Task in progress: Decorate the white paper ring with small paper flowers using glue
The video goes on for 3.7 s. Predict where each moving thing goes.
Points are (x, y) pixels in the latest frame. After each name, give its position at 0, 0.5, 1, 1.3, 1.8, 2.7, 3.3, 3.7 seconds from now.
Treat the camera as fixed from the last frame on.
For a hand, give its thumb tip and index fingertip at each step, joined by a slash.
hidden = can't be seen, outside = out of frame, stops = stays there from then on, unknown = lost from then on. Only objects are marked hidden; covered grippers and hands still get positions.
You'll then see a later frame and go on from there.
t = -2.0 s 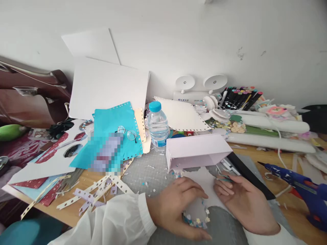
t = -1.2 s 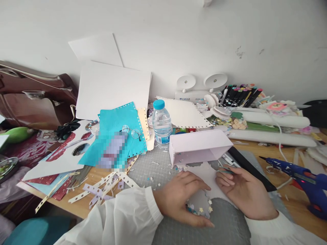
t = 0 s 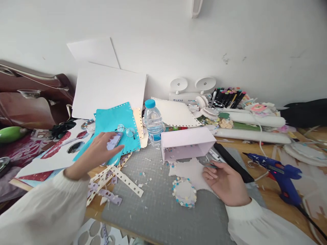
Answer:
teal tweezers: (211, 167) (213, 168) (213, 164) (226, 165) (206, 170) (214, 173) (209, 178) (208, 178)
white paper ring decorated with flowers: (184, 192) (184, 192) (184, 192) (185, 191) (185, 205) (181, 192) stops
left hand: (123, 147)/(117, 139) (122, 142)/(108, 146) unknown
right hand: (212, 163)/(216, 166) (214, 162)/(218, 166) (220, 163)/(222, 165) (221, 162)/(224, 165) (196, 170)/(198, 169) (202, 172)/(205, 170) (199, 180)/(202, 176) (199, 180)/(202, 177)

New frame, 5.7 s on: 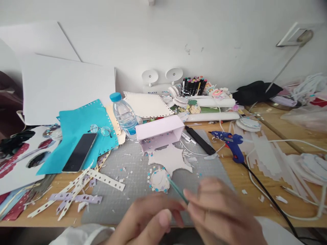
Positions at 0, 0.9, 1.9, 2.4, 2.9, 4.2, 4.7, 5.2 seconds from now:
teal tweezers: hidden (145, 206) (143, 173) (148, 172) (148, 174) (148, 173) (142, 187) (164, 192)
blue hot glue gun: (231, 141) (231, 141) (202, 146) (195, 152) (194, 151) (203, 147) (238, 144) (235, 144)
small white paper flower: hidden hidden (154, 151) (160, 157) (160, 159) (159, 156) hidden hidden

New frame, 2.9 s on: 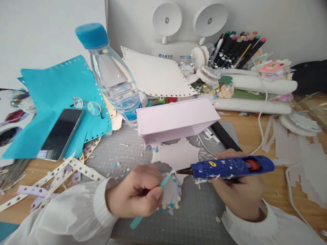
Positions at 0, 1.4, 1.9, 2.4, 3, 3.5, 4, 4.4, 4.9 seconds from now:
teal tweezers: (152, 199) (151, 199) outside outside (227, 221) (244, 183) (222, 196) (222, 199) (214, 182)
blue hot glue gun: (232, 167) (251, 164) (287, 153) stops
white paper ring decorated with flowers: (169, 193) (169, 193) (169, 193) (169, 193) (169, 193) (167, 189) (165, 186) stops
small white paper flower: (173, 171) (172, 169) hidden hidden hidden (193, 172) (174, 186) stops
left hand: (166, 188)/(148, 211) (166, 185)/(147, 211) (162, 226)/outside (186, 211)/(195, 238) (169, 197)/(180, 190) (181, 227)/(183, 178) (180, 217)/(175, 172) stops
right hand: (208, 165)/(217, 165) (224, 156)/(237, 162) (263, 160)/(296, 166) unknown

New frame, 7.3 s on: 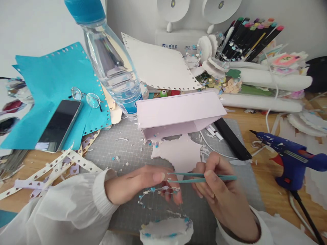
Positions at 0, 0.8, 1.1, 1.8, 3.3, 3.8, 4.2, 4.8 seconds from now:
teal tweezers: (203, 178) (220, 184) (220, 184) (219, 184) (225, 191) (224, 186) (221, 173) (214, 193)
white paper ring decorated with flowers: (166, 221) (173, 218) (173, 215) (169, 214) (174, 187) (171, 186) (170, 198) (167, 199)
left hand: (167, 173)/(181, 203) (165, 177)/(174, 176) (165, 178)/(177, 178) (166, 176)/(176, 183) (170, 196)/(163, 195) (166, 196)/(156, 194) (174, 225)/(165, 215) (169, 183)/(174, 180)
right hand: (206, 168)/(210, 179) (221, 175)/(225, 188) (223, 177)/(229, 188) (224, 173)/(229, 186) (237, 185)/(234, 191) (241, 175)/(240, 183) (231, 165)/(227, 173) (218, 200)/(209, 200)

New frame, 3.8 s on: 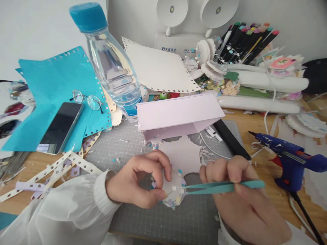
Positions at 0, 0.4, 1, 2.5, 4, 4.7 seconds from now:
teal tweezers: (223, 187) (220, 174) (213, 194) (203, 186) (213, 160) (183, 159)
white paper ring decorated with flowers: (171, 188) (170, 199) (167, 200) stops
left hand: (166, 198)/(156, 196) (174, 226)/(165, 216) (169, 184)/(174, 181) (168, 188)/(167, 188) (139, 176)/(141, 180) (136, 147)/(126, 159)
right hand: (239, 175)/(239, 184) (230, 166)/(225, 174) (217, 201)/(208, 201) (202, 174)/(199, 182) (198, 157)/(202, 157) (171, 156)/(176, 161)

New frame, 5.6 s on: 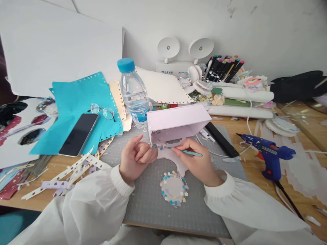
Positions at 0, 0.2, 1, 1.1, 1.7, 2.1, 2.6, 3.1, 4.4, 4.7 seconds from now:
teal tweezers: (184, 152) (180, 154) (193, 154) (188, 154) (185, 152) (187, 151) (188, 155) (192, 155) (198, 156) (197, 154)
left hand: (145, 135)/(135, 158) (145, 135)/(135, 159) (158, 144)/(162, 148) (157, 144)/(161, 148) (157, 146)/(161, 151) (156, 144)/(161, 149) (156, 144)/(161, 150) (162, 149)/(164, 149) (164, 151)/(167, 151) (168, 159)/(170, 157)
right hand: (175, 149)/(178, 153) (172, 151)/(176, 155) (183, 152)/(187, 155) (179, 152)/(183, 156) (177, 150)/(181, 154) (180, 149)/(184, 151) (180, 152)/(184, 157) (182, 151)/(187, 155) (187, 154)/(195, 158) (188, 151)/(196, 155)

